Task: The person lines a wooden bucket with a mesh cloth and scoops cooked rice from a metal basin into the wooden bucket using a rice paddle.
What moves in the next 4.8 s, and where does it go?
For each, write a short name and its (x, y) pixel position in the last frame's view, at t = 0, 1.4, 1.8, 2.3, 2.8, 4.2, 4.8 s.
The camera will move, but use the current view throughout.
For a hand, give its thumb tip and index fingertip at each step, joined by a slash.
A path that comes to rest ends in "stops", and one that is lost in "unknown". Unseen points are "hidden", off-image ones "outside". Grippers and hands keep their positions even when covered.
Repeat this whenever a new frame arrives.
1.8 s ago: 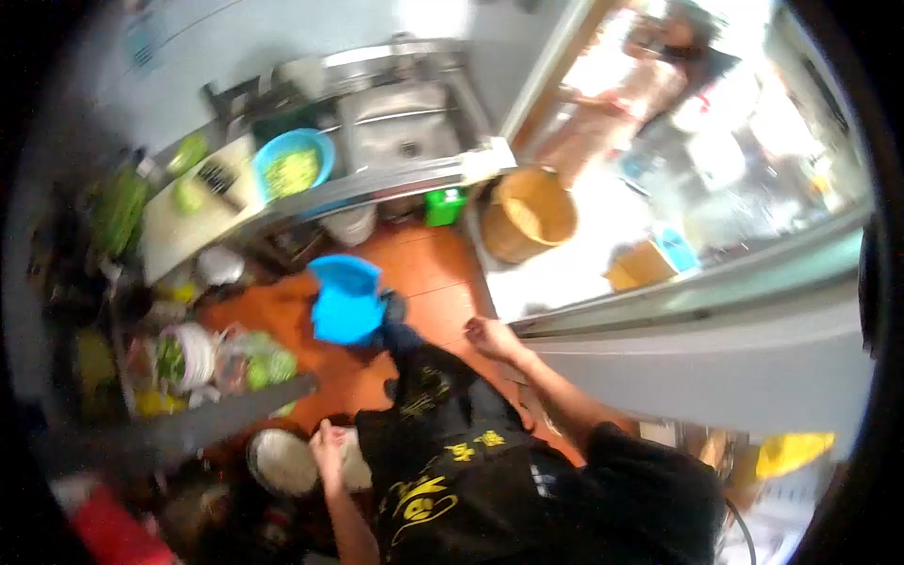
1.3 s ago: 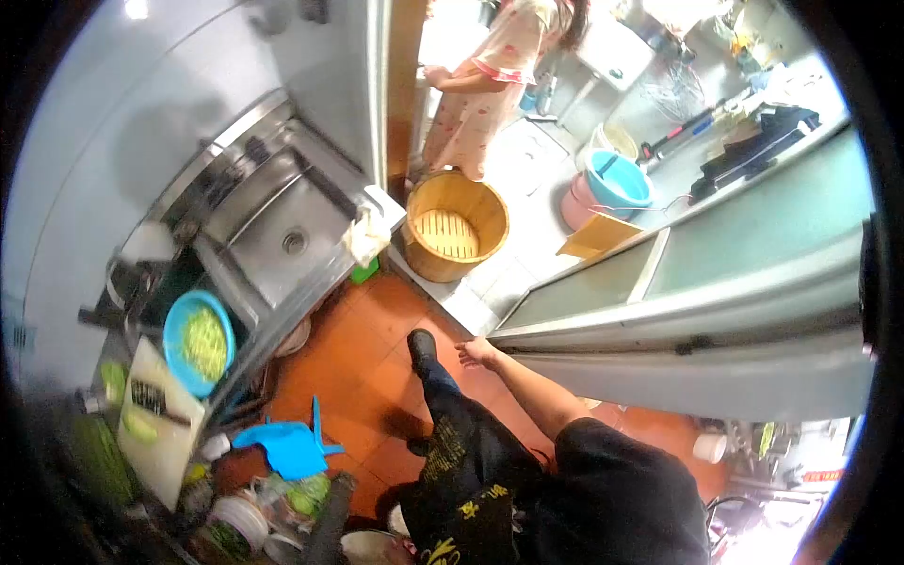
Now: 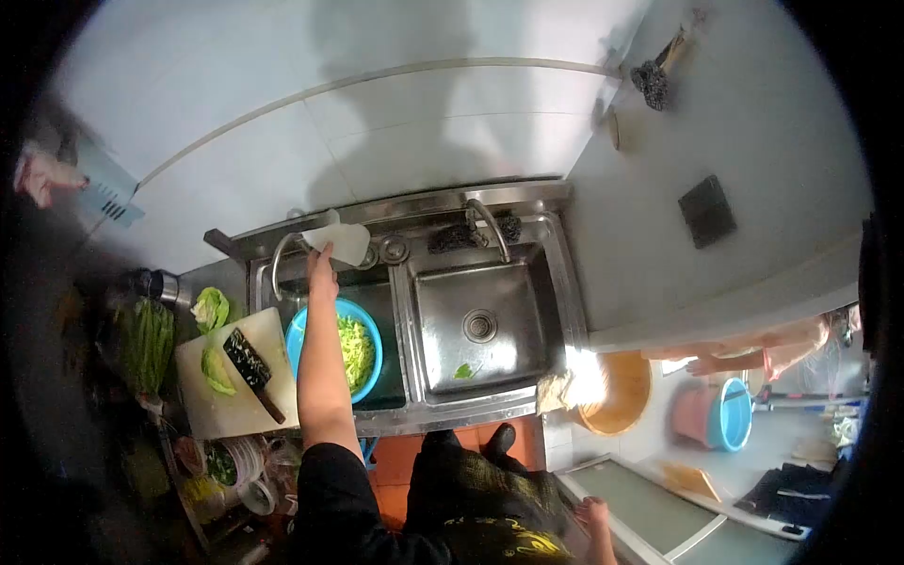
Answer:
white mesh cloth: (340, 240) (645, 475) (639, 431) (599, 421) (604, 431) (620, 399) (595, 386)
left hand: (330, 244)/(325, 245) (630, 473)/(635, 480) (618, 421)/(616, 423) (603, 445)/(601, 442) (600, 440)/(599, 436) (622, 397)/(620, 385) (592, 400)/(591, 393)
right hand: (586, 498)/(585, 500) (678, 463)/(670, 459) (668, 432)/(663, 428) (614, 396)/(614, 395) (604, 382)/(604, 385) (632, 411)/(636, 409) (599, 403)/(596, 406)

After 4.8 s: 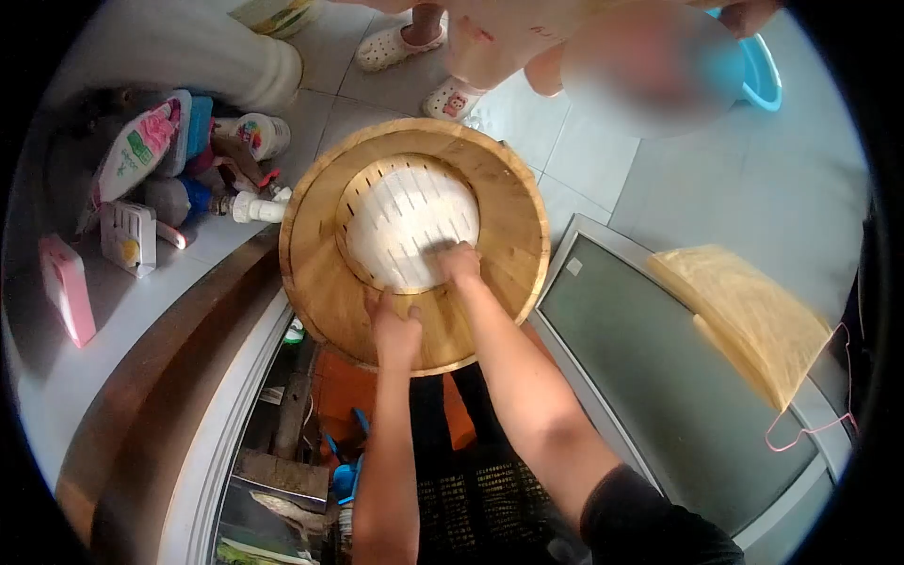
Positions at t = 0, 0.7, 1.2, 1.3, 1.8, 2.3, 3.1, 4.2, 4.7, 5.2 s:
wooden bucket: (415, 244) (415, 244) (415, 244) (415, 244) (415, 244) (415, 244) (414, 249) (486, 461) (508, 474) (483, 464)
white mesh cloth: (412, 226) (403, 223) (404, 222) (405, 222) (405, 220) (407, 222) (412, 233) (490, 456) (515, 485) (492, 476)
left hand: (406, 312)/(395, 294) (420, 420)/(420, 412) (410, 410)/(411, 404) (412, 409)/(411, 403) (412, 404)/(413, 398) (399, 376)/(384, 368) (393, 359)/(385, 342) (430, 508)/(428, 487) (500, 505)/(508, 487) (520, 483)/(524, 476)
right hand: (443, 252)/(451, 250) (389, 243)/(371, 218) (396, 242)/(391, 223) (396, 242)/(389, 224) (392, 238)/(380, 220) (392, 243)/(382, 222) (532, 248)/(526, 209) (531, 511)/(543, 493) (502, 526)/(505, 517) (453, 504)/(452, 499)

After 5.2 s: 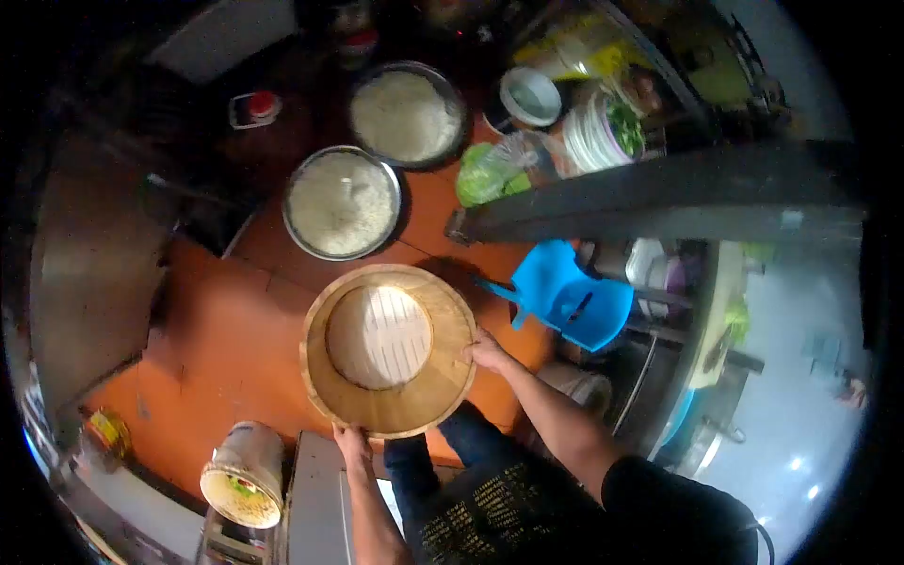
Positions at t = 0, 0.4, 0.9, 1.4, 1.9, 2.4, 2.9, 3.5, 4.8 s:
wooden bucket: (388, 349) (425, 311) (434, 299) (372, 211) stops
white mesh cloth: (379, 336) (412, 296) (423, 282) (364, 212) stops
metal basin of cooked rice: (342, 203) (342, 203) (342, 203) (342, 203) (342, 203) (342, 203) (342, 203) (339, 201) (294, 257)
white slotted rice paddle: (347, 191) (347, 191) (347, 191) (347, 191) (347, 191) (347, 191) (347, 191) (352, 183) (307, 249)
left hand: (358, 419)/(346, 407) (387, 347)/(379, 334) (397, 315)/(395, 308) (370, 350)/(369, 347) (297, 430)/(286, 391) (291, 433)/(280, 410) (283, 285)/(285, 280) (299, 240)/(295, 231) (222, 275)/(226, 255)
right hand: (465, 352)/(459, 329) (489, 336)/(494, 318) (495, 325)/(499, 314) (476, 407)/(477, 403) (385, 426)/(415, 390) (381, 399)/(389, 396) (383, 185)/(387, 181) (389, 187)/(392, 180) (355, 272)/(361, 265)

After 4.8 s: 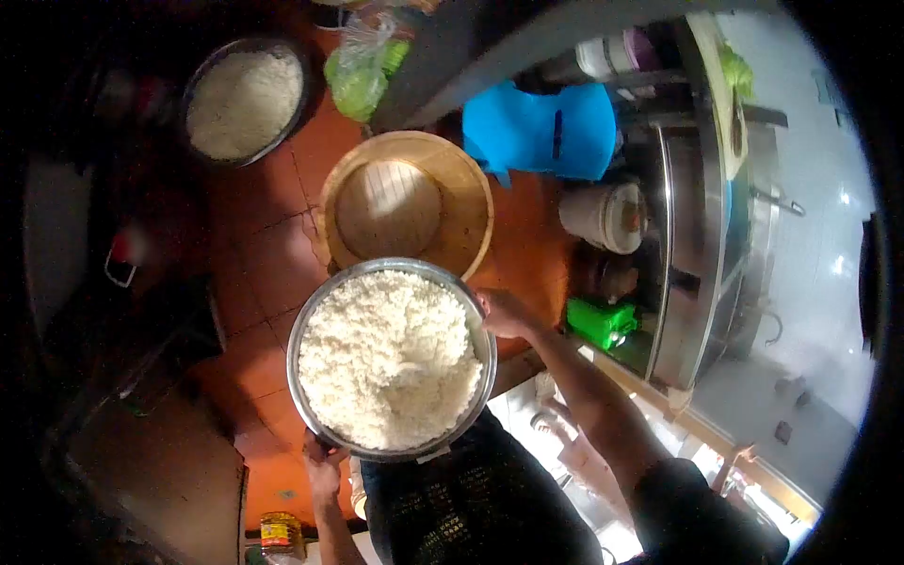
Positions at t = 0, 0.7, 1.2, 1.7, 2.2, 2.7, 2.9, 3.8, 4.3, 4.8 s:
white slotted rice paddle: (417, 362) (412, 362) (391, 396) (447, 410) (426, 412) (400, 355) (414, 344) (426, 357) (434, 307) (419, 384)
left hand: (345, 451)/(325, 428) (355, 448)/(334, 427) (350, 448)/(329, 428) (353, 450)/(336, 432) (367, 448)/(341, 429) (373, 447)/(348, 431) stops
right hand: (474, 323)/(471, 306) (472, 312)/(472, 293) (425, 386)/(428, 385) (497, 449)/(502, 430) (454, 433)/(451, 444) (404, 354)/(402, 372) (418, 343)/(418, 359) (428, 369)/(432, 387) (440, 334)/(442, 353) (429, 396)/(432, 414)

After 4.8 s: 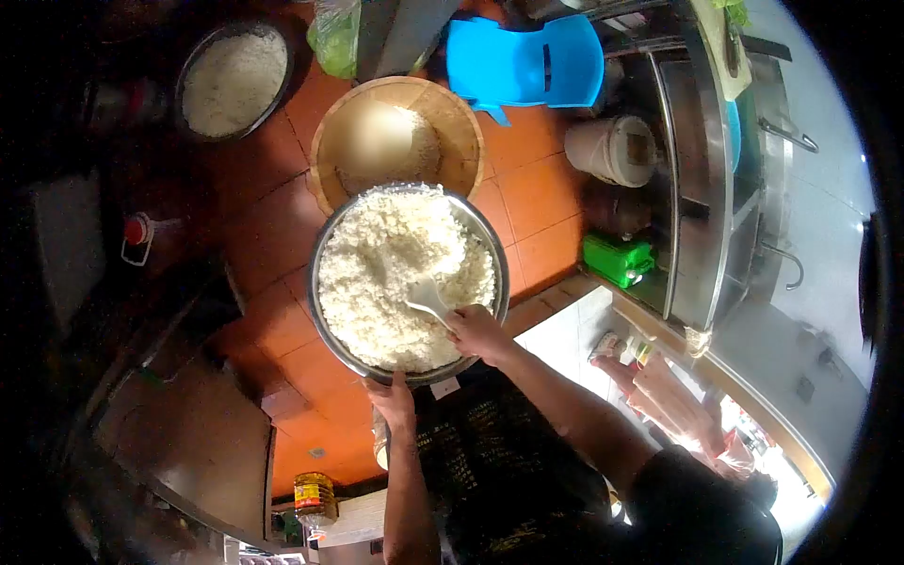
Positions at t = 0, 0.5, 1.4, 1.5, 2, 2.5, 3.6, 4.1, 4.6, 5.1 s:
white slotted rice paddle: (431, 301) (411, 261) (432, 343) (406, 362) (364, 318) (393, 261) (441, 267) (431, 225) (424, 299) (405, 251)
right hand: (445, 314)/(451, 332) (421, 267)/(424, 281) (482, 370)/(480, 385) (453, 386)/(455, 405) (386, 334)/(382, 345) (400, 268)/(401, 282) (448, 271)/(455, 285) (449, 254)/(463, 271) (435, 313)/(450, 315) (424, 262)/(428, 280)

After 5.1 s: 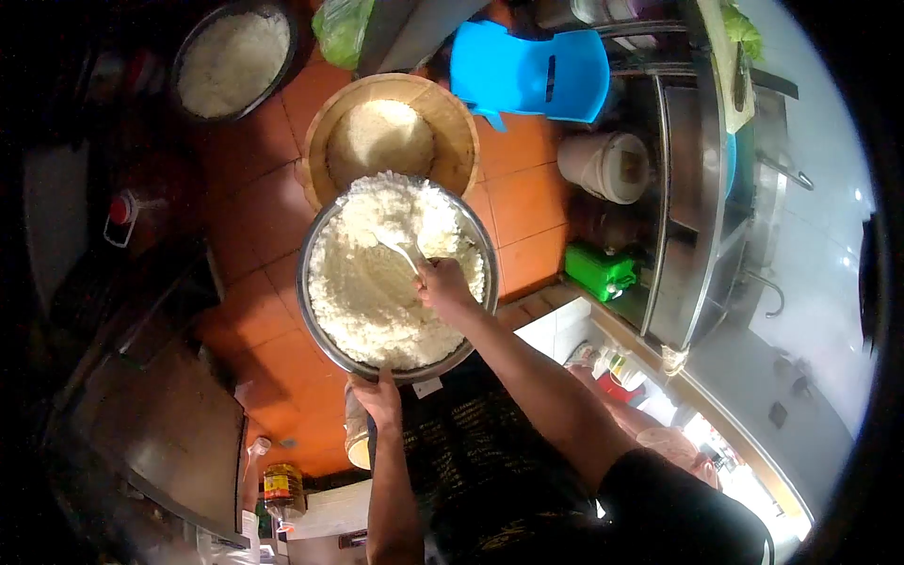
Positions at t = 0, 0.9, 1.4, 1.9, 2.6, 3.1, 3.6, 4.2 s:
white slotted rice paddle: (401, 249) (470, 340) (411, 277) (420, 243) (496, 303) (438, 302) (418, 246) (479, 293)
right hand: (419, 261)/(421, 279) (511, 353)/(521, 360) (419, 290)/(430, 301) (422, 254)/(429, 267) (527, 321)/(535, 325) (456, 306)/(465, 307) (423, 258)/(431, 267) (516, 301)/(529, 317)

